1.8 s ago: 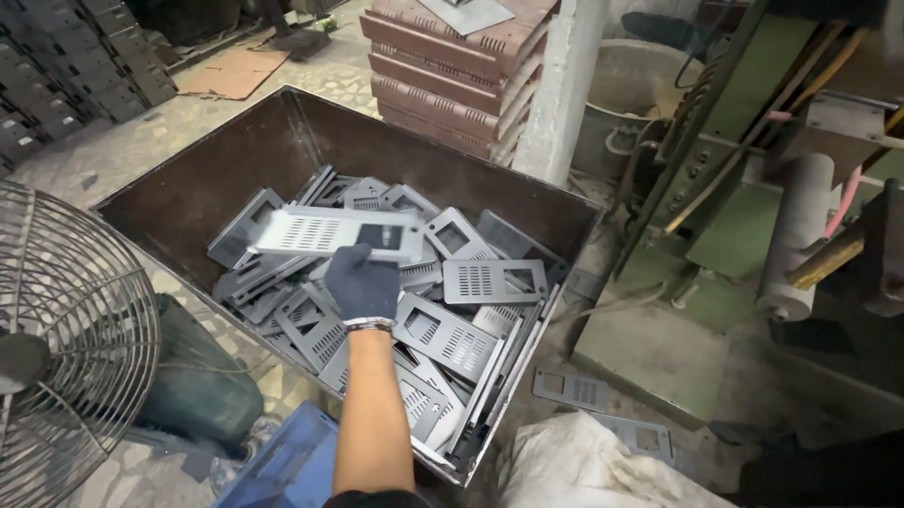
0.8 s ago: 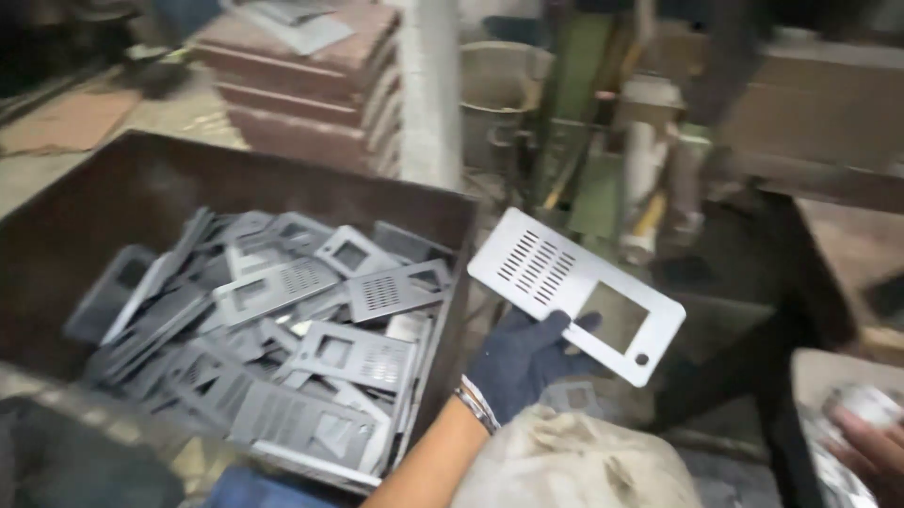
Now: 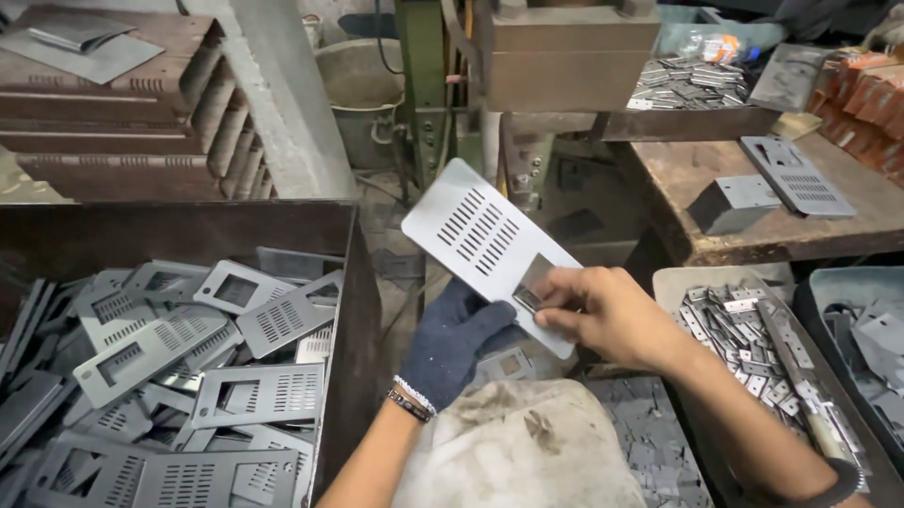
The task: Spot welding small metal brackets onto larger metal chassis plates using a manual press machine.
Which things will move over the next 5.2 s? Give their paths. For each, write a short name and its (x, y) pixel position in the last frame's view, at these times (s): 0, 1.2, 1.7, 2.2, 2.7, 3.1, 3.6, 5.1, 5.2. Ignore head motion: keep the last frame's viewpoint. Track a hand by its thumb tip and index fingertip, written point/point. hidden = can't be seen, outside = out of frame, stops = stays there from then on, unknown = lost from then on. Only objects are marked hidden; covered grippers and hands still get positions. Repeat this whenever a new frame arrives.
slotted metal chassis plate: (497, 257) (473, 244) (444, 247) (467, 256) (488, 257) (490, 254) (477, 249) (479, 231) (477, 228)
small metal hinge bracket: hidden hidden hidden hidden (598, 235) (526, 280) (522, 284) (530, 267) (530, 264)
left hand: (504, 310)/(505, 279) (462, 287)/(463, 265) (437, 284)/(437, 261) (462, 293)/(462, 270) (488, 303)/(488, 281) (489, 303)/(487, 279) (480, 291)/(481, 269) (466, 272)/(471, 258) (467, 267)/(471, 251)
right hand: (537, 319)/(538, 302) (569, 305)/(560, 297) (696, 339)/(712, 333) (722, 328)/(737, 328) (604, 223)/(594, 221) (542, 288)/(532, 266) (555, 283)/(558, 259) (583, 286)/(570, 282) (584, 279)/(571, 276)

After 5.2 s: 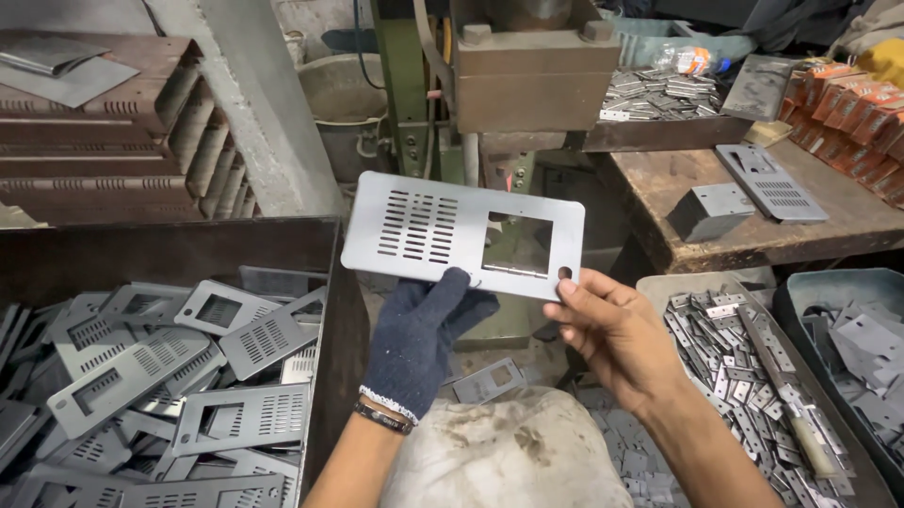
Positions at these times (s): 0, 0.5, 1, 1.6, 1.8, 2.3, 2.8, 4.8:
slotted metal chassis plate: (463, 237) (456, 191) (461, 168) (459, 168) (461, 168) (470, 171) (465, 168) (483, 368)
small metal hinge bracket: (516, 271) (505, 215) (506, 184) (505, 185) (509, 184) (518, 184) (507, 182) (463, 391)
small square metal cover plate: (722, 199) (722, 199) (722, 199) (722, 199) (722, 199) (722, 199) (722, 199) (669, 198)
left hand: (454, 275)/(458, 260) (445, 221)/(442, 204) (449, 188)/(450, 185) (443, 186)/(447, 185) (409, 181)/(418, 175) (418, 183)/(419, 184) (426, 180)/(430, 182) (461, 401)/(472, 374)
right hand: (570, 285)/(557, 282) (559, 224)/(556, 231) (556, 190)/(549, 193) (553, 190)/(550, 191) (561, 192)/(557, 195) (575, 193)/(571, 195) (569, 196)/(566, 200) (647, 235)/(697, 198)

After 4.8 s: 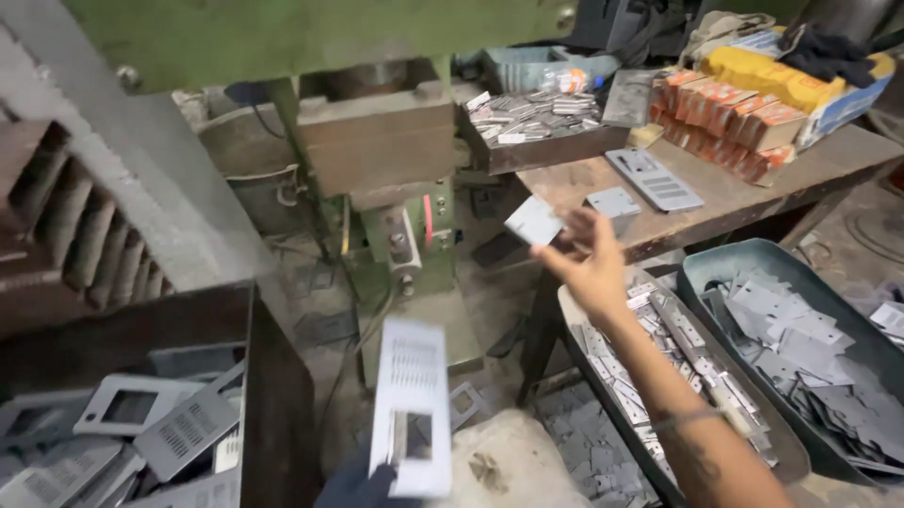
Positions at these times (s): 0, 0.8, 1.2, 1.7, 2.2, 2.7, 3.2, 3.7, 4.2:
slotted metal chassis plate: (411, 408) (464, 318) (463, 312) (464, 311) (465, 312) (463, 313) (466, 289) (455, 269) (408, 232)
small metal hinge bracket: (394, 436) (438, 345) (434, 341) (435, 337) (435, 339) (434, 339) (437, 316) (427, 293) (380, 248)
small square metal cover plate: (534, 222) (456, 359) (451, 356) (451, 352) (452, 354) (450, 356) (451, 332) (438, 312) (400, 253)
left hand: (392, 448)/(402, 416) (431, 373)/(446, 344) (431, 371)/(442, 350) (432, 372)/(439, 348) (430, 371)/(440, 352) (429, 372)/(439, 351) (434, 353)/(442, 331) (427, 327)/(439, 306) (388, 273)/(393, 258)
right hand: (536, 251)/(574, 210) (491, 321)/(487, 309) (487, 326)/(490, 316) (489, 325)/(491, 314) (490, 326)/(490, 315) (489, 324)/(488, 315) (495, 300)/(491, 289) (485, 271)/(478, 259) (431, 215)/(435, 212)

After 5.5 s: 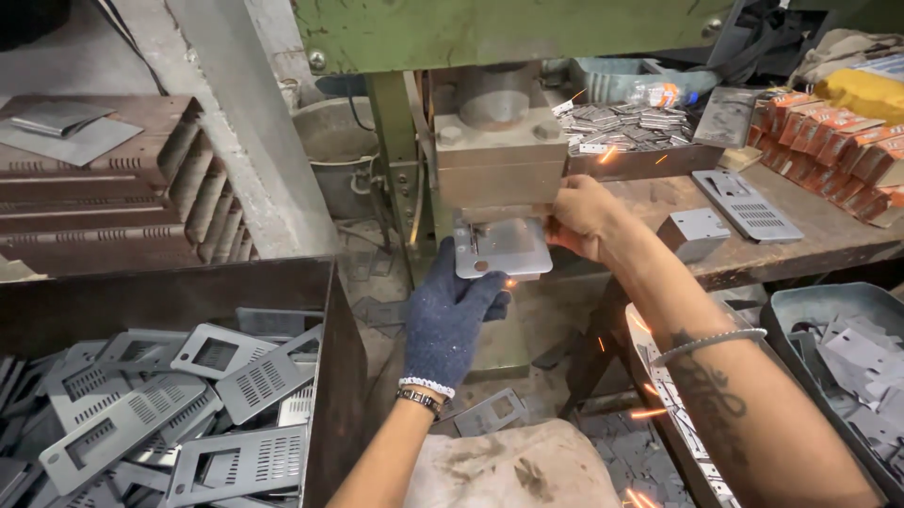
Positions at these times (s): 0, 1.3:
slotted metal chassis plate: (499, 226) (517, 211)
small metal hinge bracket: (473, 240) (492, 235)
left hand: (498, 278)/(482, 248) (514, 288)/(500, 251)
right hand: (533, 203)/(532, 203) (558, 195)/(552, 191)

